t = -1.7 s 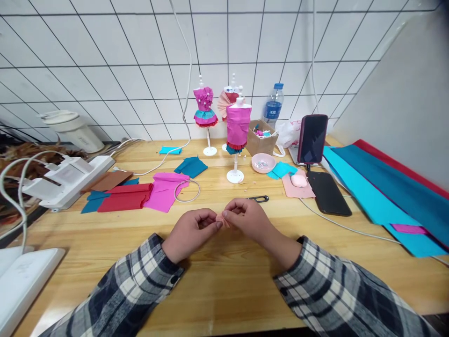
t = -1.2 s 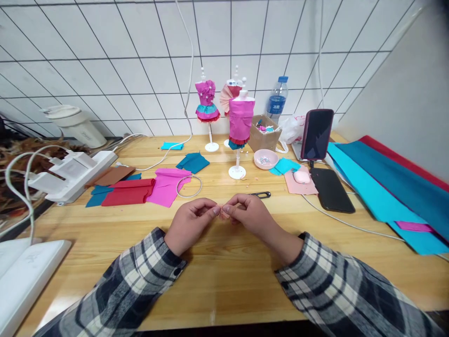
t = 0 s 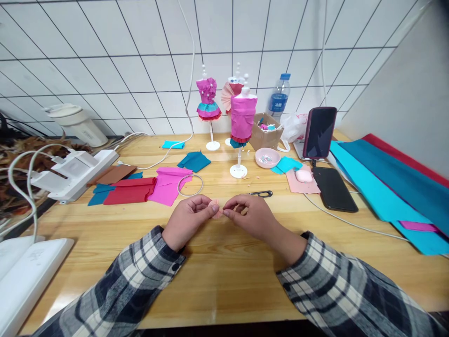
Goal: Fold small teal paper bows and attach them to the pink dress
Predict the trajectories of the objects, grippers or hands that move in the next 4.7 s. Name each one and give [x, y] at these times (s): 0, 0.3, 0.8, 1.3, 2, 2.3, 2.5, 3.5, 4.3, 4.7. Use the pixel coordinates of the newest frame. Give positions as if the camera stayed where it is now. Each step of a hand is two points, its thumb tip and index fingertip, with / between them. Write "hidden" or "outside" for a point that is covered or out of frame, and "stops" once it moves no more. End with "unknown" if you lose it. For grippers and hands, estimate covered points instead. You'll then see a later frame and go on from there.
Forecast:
small peach paper bow: [218, 211] [216, 209] [217, 210] [221, 209] [234, 208] [234, 208] [234, 208] hidden hidden hidden
thin white tape roll: [190, 185] [190, 185] [190, 185] [190, 185] [191, 186] [190, 185] [182, 175] [214, 199] [213, 207] [213, 211]
black thread snips: [261, 194] [261, 194] [261, 194] [261, 194] [249, 195] [252, 196] [251, 194] [258, 187] stops
left hand: [222, 206]/[216, 210] [220, 205]/[214, 208] [220, 204]/[216, 210] [225, 210]/[222, 211] [186, 198]/[188, 195] [189, 194]/[188, 193] [176, 180]/[178, 181] [222, 217]/[228, 212] [218, 216]/[218, 220] [215, 215]/[216, 223]
right hand: [224, 211]/[225, 212] [227, 209]/[226, 212] [220, 214]/[223, 212] [224, 209]/[225, 209] [251, 197]/[248, 186] [265, 191]/[263, 186] [263, 195]/[262, 192] [228, 210]/[224, 202] [227, 209]/[224, 212] [224, 219]/[220, 220]

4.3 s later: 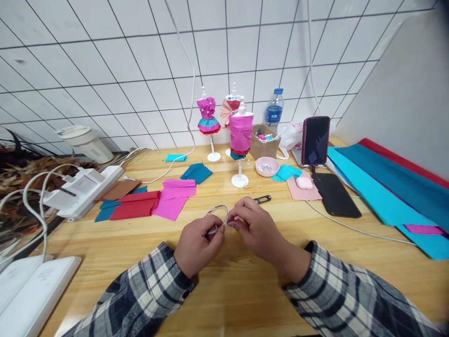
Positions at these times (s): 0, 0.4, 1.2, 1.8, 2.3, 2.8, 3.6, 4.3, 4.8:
thin white tape roll: [217, 219] [218, 223] [183, 199] stops
right hand: [232, 220]/[228, 223] [229, 230]/[225, 231] [232, 220]/[230, 222] [235, 218]/[229, 215] [229, 225]/[223, 223] [228, 226]/[222, 223] [231, 223]/[227, 225] [227, 227]/[220, 224] [227, 228]/[218, 224]

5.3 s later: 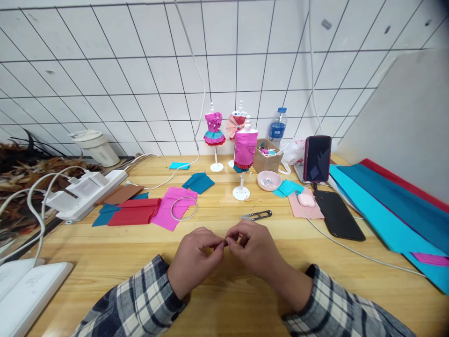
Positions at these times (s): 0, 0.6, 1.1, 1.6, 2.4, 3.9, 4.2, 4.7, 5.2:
left hand: [222, 243]/[228, 250] [221, 237]/[227, 241] [217, 230]/[221, 234] [216, 227]/[220, 232] [217, 230]/[223, 232] [228, 228]/[230, 222] [236, 234]/[233, 232] [233, 231]/[231, 226] [235, 224]/[233, 220]
right hand: [231, 240]/[227, 242] [236, 230]/[243, 229] [278, 138]/[268, 140] [275, 143]/[269, 140] [282, 141]/[276, 140] [243, 219]/[242, 224] [244, 219]/[242, 221] [240, 226]/[239, 227] [238, 223]/[235, 224]

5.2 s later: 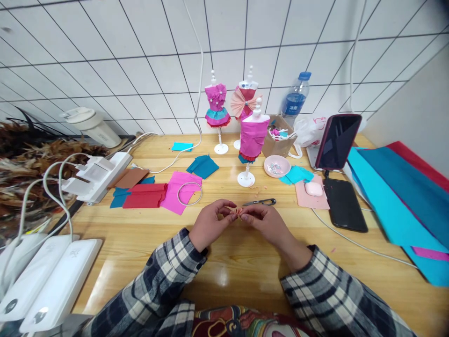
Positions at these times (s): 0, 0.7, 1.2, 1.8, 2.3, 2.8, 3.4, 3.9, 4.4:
left hand: [238, 215]/[236, 209] [240, 213]/[230, 208] [239, 213]/[227, 208] [239, 214]/[226, 209] [240, 217]/[226, 210] [237, 215]/[222, 209] [236, 215]/[220, 209] [231, 217]/[221, 208] [230, 215]/[230, 207]
right hand: [241, 216]/[238, 215] [242, 211]/[240, 211] [244, 213]/[241, 212] [245, 216]/[241, 214] [245, 217]/[240, 217] [244, 222]/[238, 215] [244, 220]/[235, 212] [255, 217]/[245, 204] [245, 215]/[240, 213]

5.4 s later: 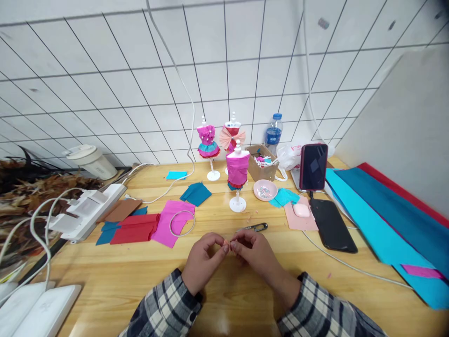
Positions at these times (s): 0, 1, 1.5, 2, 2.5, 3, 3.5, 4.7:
small peach paper bow: [229, 246] [270, 228] [231, 199] [258, 181] [258, 181] [264, 191] [246, 180] [226, 165]
mini mannequin in plain pink dress: [238, 172] [229, 177] [227, 198] [237, 201] [238, 204] [241, 210] [231, 202] [221, 176]
left hand: [228, 245]/[226, 250] [236, 205]/[237, 216] [231, 228]/[235, 238] [235, 234]/[238, 246] [234, 236]/[237, 245] [232, 237]/[234, 245] [232, 233]/[233, 244] [228, 191]/[228, 204]
right hand: [230, 242]/[232, 243] [254, 219]/[256, 217] [239, 195]/[240, 197] [257, 181]/[256, 182] [256, 181]/[259, 183] [259, 186]/[271, 177] [256, 198]/[245, 182] [274, 237]/[264, 231]

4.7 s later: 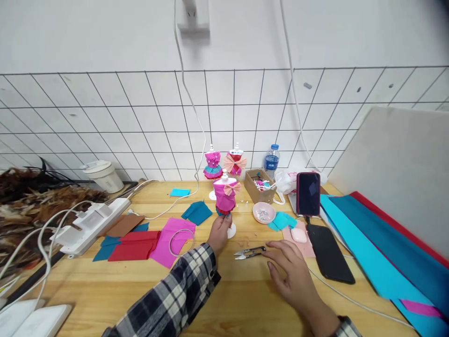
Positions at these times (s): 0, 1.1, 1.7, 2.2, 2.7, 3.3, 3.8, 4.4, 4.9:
thin white tape roll: [182, 242] [182, 242] [182, 242] [182, 242] [182, 242] [182, 242] [182, 242] [182, 244] [188, 231]
black thread snips: [250, 253] [250, 253] [250, 253] [250, 253] [250, 253] [250, 253] [252, 254] [253, 256] [237, 255]
long teal paper strip: [285, 221] [271, 230] [236, 262] [230, 280] [218, 272] [197, 248] [196, 242] stops
short teal paper piece: [274, 227] [274, 227] [274, 227] [274, 227] [274, 227] [275, 222] [231, 254] [222, 270] [222, 270]
left hand: [230, 212]/[230, 225] [222, 275]/[224, 243] [217, 255]/[229, 266] [227, 287]/[231, 280] [221, 274]/[228, 269] [205, 249]/[196, 229] [204, 256]/[198, 228] [179, 253]/[180, 251] [182, 240]/[182, 236]
right hand: [273, 262]/[263, 254] [277, 233]/[275, 231] [242, 248]/[238, 250] [235, 269]/[230, 266] [249, 253]/[246, 242] [273, 234]/[272, 228] [236, 268]/[234, 267] [257, 255]/[256, 254] [242, 254]/[241, 255]

